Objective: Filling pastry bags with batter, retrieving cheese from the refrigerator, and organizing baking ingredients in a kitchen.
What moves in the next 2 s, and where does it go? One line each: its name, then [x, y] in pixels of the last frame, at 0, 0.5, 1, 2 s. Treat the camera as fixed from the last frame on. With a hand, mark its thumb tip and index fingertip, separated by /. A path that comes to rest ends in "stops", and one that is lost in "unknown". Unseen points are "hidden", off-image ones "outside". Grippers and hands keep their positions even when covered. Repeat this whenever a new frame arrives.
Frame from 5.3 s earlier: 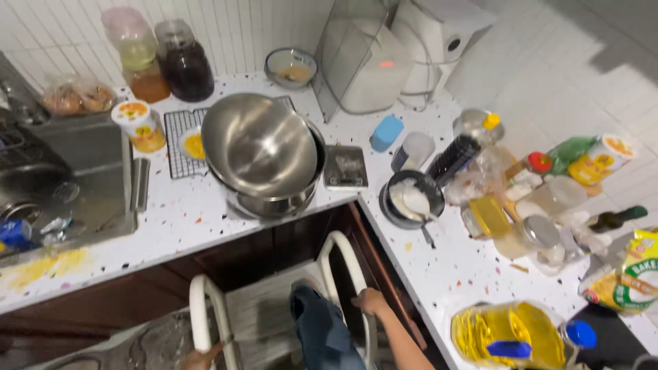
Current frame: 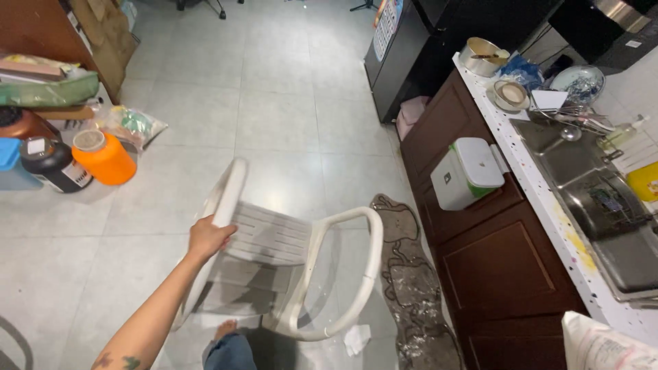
white plastic step stool: [272, 262] [139, 261] [98, 308] hidden
red and white flour bag: hidden hidden [494, 328] outside
left hand: [235, 228]/[228, 232] [71, 240]/[75, 260] outside outside

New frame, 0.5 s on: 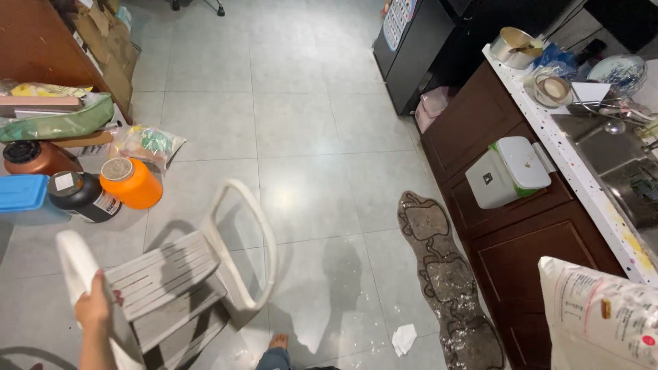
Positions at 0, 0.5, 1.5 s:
white plastic step stool: [170, 288] [132, 340] hidden
red and white flour bag: hidden [559, 337] outside
left hand: [104, 273]/[108, 293] [26, 318]/[24, 322] outside

